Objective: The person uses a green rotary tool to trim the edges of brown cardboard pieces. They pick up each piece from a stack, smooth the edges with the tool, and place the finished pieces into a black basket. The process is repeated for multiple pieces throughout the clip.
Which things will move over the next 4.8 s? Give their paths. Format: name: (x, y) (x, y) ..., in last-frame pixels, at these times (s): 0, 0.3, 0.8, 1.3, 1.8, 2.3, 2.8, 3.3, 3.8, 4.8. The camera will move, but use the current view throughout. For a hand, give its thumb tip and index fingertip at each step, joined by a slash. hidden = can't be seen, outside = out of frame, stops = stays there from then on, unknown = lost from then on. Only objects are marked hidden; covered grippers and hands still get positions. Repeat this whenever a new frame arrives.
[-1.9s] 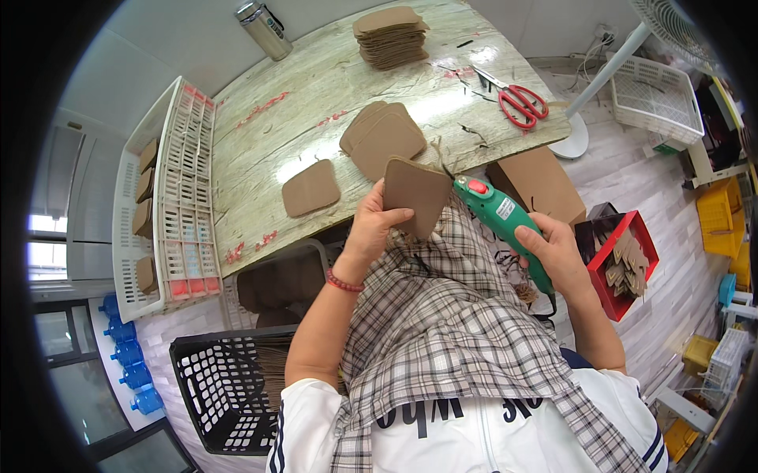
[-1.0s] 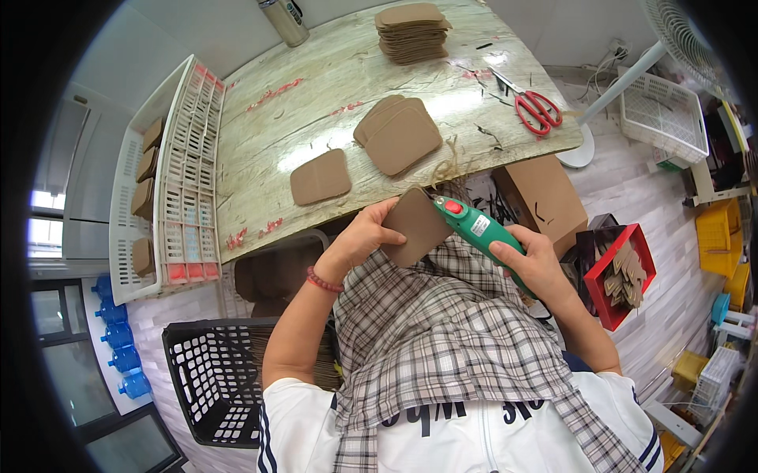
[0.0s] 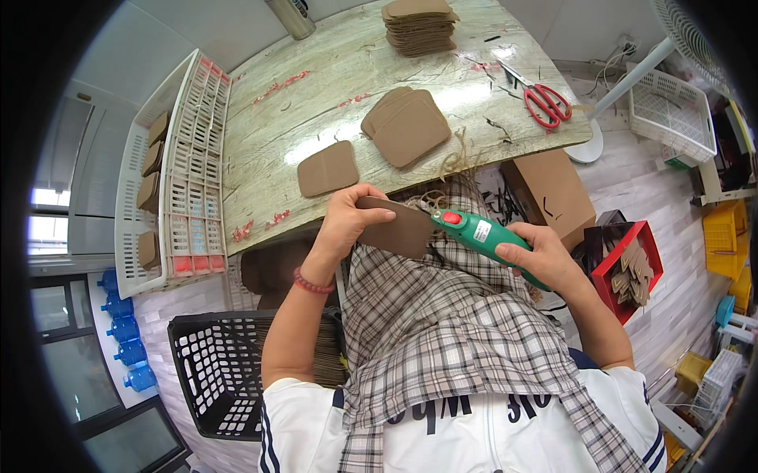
green electric trimming tool: (481, 235) (473, 229) (487, 234) (468, 225) (472, 212) (505, 211) (497, 201) (501, 195) (513, 178) (505, 210)
brown cardboard piece: (394, 227) (411, 230) (392, 215) (407, 226) (340, 178) (322, 165) stops
brown cardboard piece: (412, 132) (412, 132) (412, 132) (412, 132) (412, 132) (418, 138) (393, 127) (413, 127) (443, 154) (438, 204)
left hand: (393, 215)/(386, 204) (408, 220)/(405, 194) (382, 200)/(374, 187) (402, 216)/(400, 202) (329, 174)/(324, 161) (406, 154)/(387, 132) (402, 142)/(394, 130) (419, 140)/(416, 129) (450, 170)/(443, 153) (424, 215)/(426, 189)
right hand: (498, 248)/(497, 248) (490, 244)/(490, 240) (501, 250)/(501, 243) (481, 241)/(480, 238) (483, 226)/(481, 229) (515, 224)/(511, 230) (506, 217)/(502, 221) (511, 210)/(504, 216) (525, 194)/(515, 201) (517, 226)/(514, 230)

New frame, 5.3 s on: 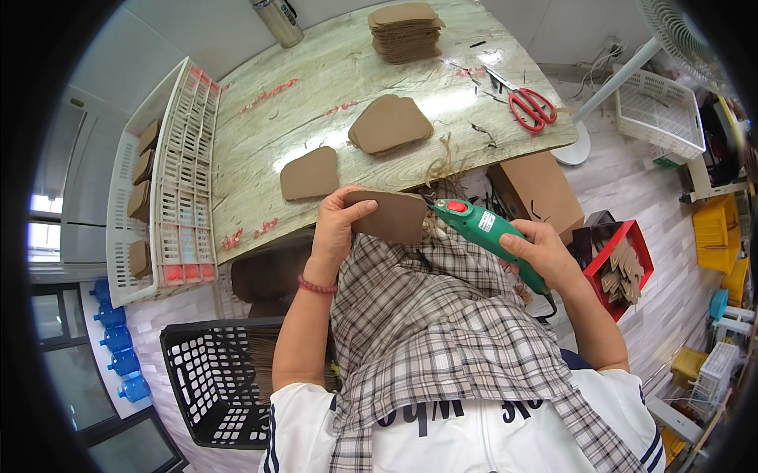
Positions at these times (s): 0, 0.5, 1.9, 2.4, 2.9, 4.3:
green electric trimming tool: (487, 228) (475, 235) (485, 217) (481, 195) (478, 173) (461, 207)
brown cardboard piece: (386, 216) (397, 231) (304, 172) stops
brown cardboard piece: (394, 124) (394, 124) (392, 136) (378, 124) (387, 123) (389, 211)
left hand: (374, 203)/(372, 194) (391, 217)/(391, 209) (385, 155)/(365, 147) (382, 137)/(373, 126) (398, 136)/(389, 122) (386, 223)/(388, 198)
right hand: (502, 238)/(496, 244) (489, 248)/(489, 247) (496, 231)/(493, 237) (490, 210)/(487, 216) (486, 188)/(482, 196) (472, 222)/(476, 222)

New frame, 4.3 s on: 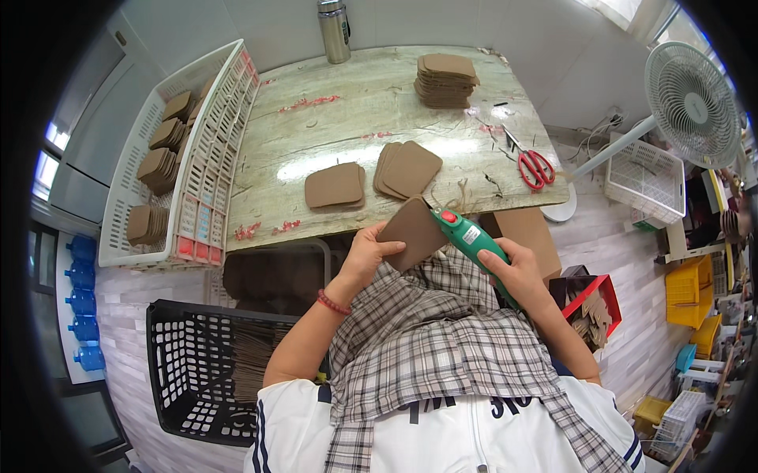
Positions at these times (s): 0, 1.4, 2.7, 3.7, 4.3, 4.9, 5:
green electric trimming tool: (473, 241) (441, 250) (497, 225) (498, 202) (497, 237) (482, 241) (481, 244)
brown cardboard piece: (412, 234) (397, 262) (329, 185) stops
brown cardboard piece: (412, 169) (412, 169) (416, 147) (444, 178) (424, 201) (411, 228) (401, 226)
left hand: (403, 245)/(407, 224) (394, 247)/(394, 236) (415, 162)/(407, 148) (443, 194)/(438, 178) (410, 212)/(415, 195) (396, 228)/(397, 214) (390, 220)/(386, 211)
right hand: (482, 254)/(482, 255) (455, 259)/(454, 262) (502, 238)/(497, 243) (506, 216)/(498, 221) (506, 251)/(504, 252) (493, 253)/(488, 257) (493, 255)/(488, 260)

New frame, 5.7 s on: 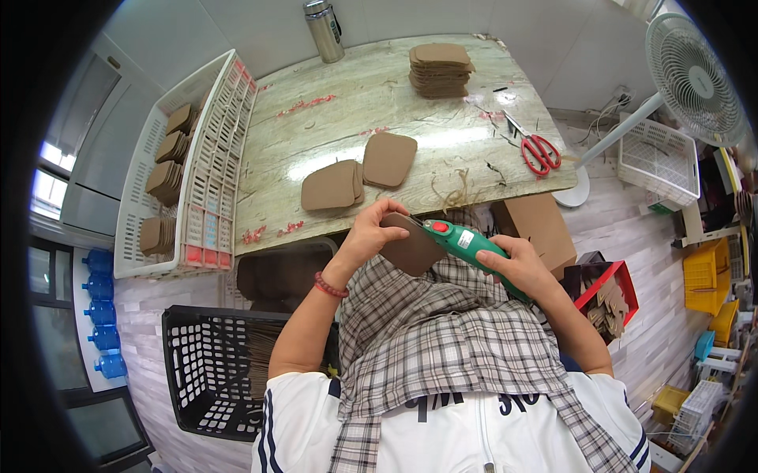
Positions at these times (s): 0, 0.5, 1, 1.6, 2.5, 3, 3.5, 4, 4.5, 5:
green electric trimming tool: (467, 244) (452, 242) (477, 230) (495, 229) (495, 214) (508, 207) (502, 236) (490, 234) (482, 245) (475, 251)
brown cardboard piece: (412, 244) (411, 253) (335, 185) stops
brown cardboard piece: (390, 158) (390, 158) (390, 158) (424, 167) (430, 158) (444, 187) (427, 202) (429, 230) (400, 231) (410, 244)
left hand: (405, 232)/(406, 214) (407, 244)/(410, 193) (337, 173)/(316, 151) (417, 178)/(404, 164) (437, 174)/(424, 157) (444, 203)/(439, 180) (412, 217)/(419, 194) (413, 236)/(418, 214) (391, 216)/(386, 208) (405, 231)/(403, 220)
right hand: (479, 256)/(482, 259) (465, 254)/(466, 255) (486, 241)/(483, 247) (502, 240)/(499, 247) (503, 228)/(497, 232) (517, 220)/(508, 226) (511, 249)/(510, 249) (500, 246)/(498, 252) (496, 255)/(494, 261) (488, 261)/(487, 264)

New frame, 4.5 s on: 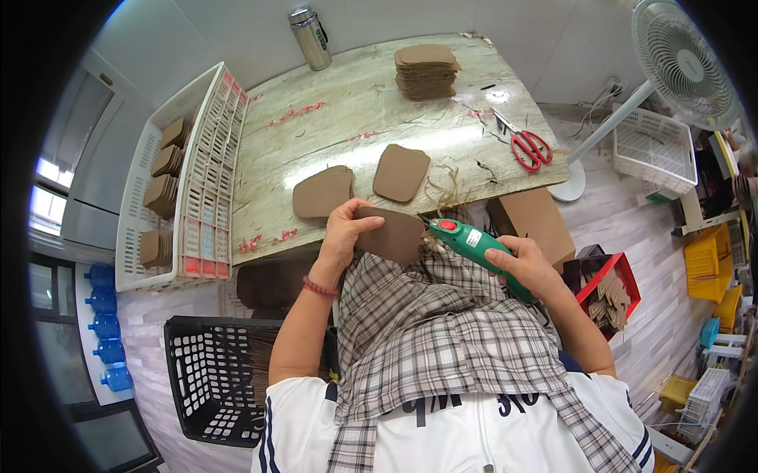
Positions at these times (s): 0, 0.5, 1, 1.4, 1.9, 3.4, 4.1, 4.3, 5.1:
green electric trimming tool: (474, 244) (467, 250) (448, 241) (484, 235) (488, 238) (503, 205) (498, 240) (490, 238) (482, 249)
brown cardboard piece: (390, 234) (399, 246) (412, 260) (326, 192) stops
brown cardboard piece: (402, 173) (402, 173) (402, 173) (402, 173) (425, 173) (444, 186) (433, 216) (434, 229) (402, 235)
left hand: (382, 220)/(376, 211) (396, 234)/(394, 223) (402, 247)/(400, 195) (335, 185)/(311, 160) (412, 186)/(394, 180) (446, 202)/(438, 180) (421, 228)/(427, 205) (422, 240)/(429, 217) (393, 221)/(391, 213)
right hand: (488, 253)/(487, 259) (480, 260)/(480, 263) (463, 252)/(462, 256) (492, 247)/(489, 253) (496, 249)/(494, 257) (513, 219)/(504, 225) (508, 256)/(510, 253) (498, 252)/(501, 251) (494, 260)/(493, 265)

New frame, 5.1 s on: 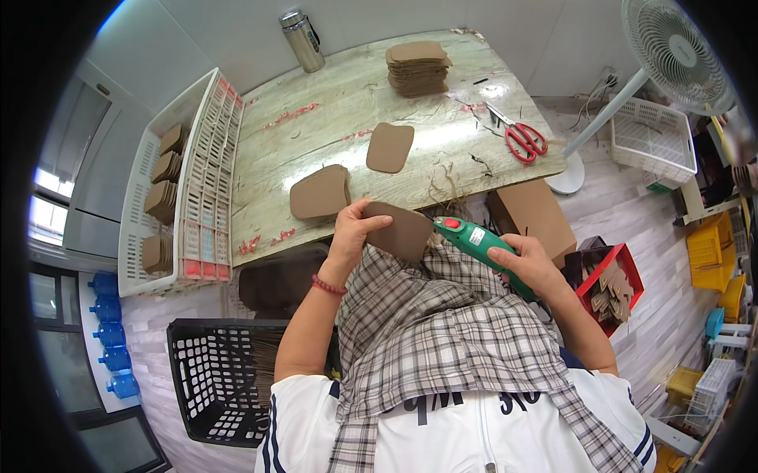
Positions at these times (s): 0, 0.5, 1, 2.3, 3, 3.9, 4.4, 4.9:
green electric trimming tool: (478, 242) (468, 245) (464, 230) (486, 208) (496, 195) (493, 232) (491, 237) (483, 244)
brown cardboard piece: (397, 231) (411, 246) (378, 223) (318, 190) stops
brown cardboard piece: (390, 148) (390, 148) (390, 148) (402, 148) (435, 172) (430, 216) (414, 226) (406, 232)
left hand: (389, 218)/(387, 210) (409, 237)/(408, 227) (368, 215)/(366, 193) (412, 159)/(404, 148) (442, 188)/(438, 171) (420, 229)/(427, 209) (402, 228)/(402, 214) (400, 222)/(397, 211)
right hand: (491, 252)/(491, 258) (481, 256)/(483, 260) (474, 240)/(472, 245) (493, 221)/(490, 226) (505, 208)/(498, 215) (502, 245)/(504, 249) (503, 249)/(501, 254) (494, 256)/(495, 258)

